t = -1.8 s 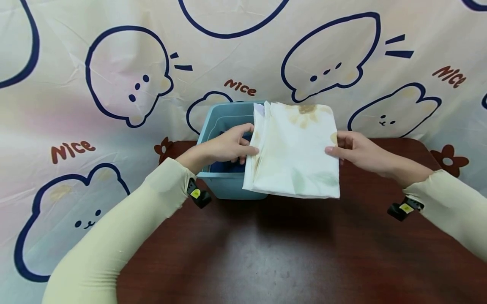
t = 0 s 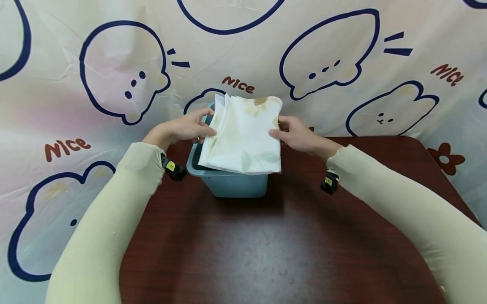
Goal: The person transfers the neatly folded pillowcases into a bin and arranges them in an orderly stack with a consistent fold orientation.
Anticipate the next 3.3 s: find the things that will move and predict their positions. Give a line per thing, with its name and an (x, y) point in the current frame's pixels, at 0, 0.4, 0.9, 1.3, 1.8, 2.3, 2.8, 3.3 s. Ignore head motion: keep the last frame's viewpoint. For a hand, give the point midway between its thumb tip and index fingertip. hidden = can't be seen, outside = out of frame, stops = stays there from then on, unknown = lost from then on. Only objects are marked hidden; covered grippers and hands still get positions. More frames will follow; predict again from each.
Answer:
folded white floral pillowcase: (242, 134) (237, 132) (232, 130) (231, 132) (233, 136) (234, 138) (235, 141) hidden
left hand: (212, 126) (206, 124) (202, 122) (203, 124) (206, 129) (208, 132) (208, 137) unknown
right hand: (262, 128) (256, 124) (251, 126) (250, 128) (251, 131) (254, 135) (254, 138) unknown

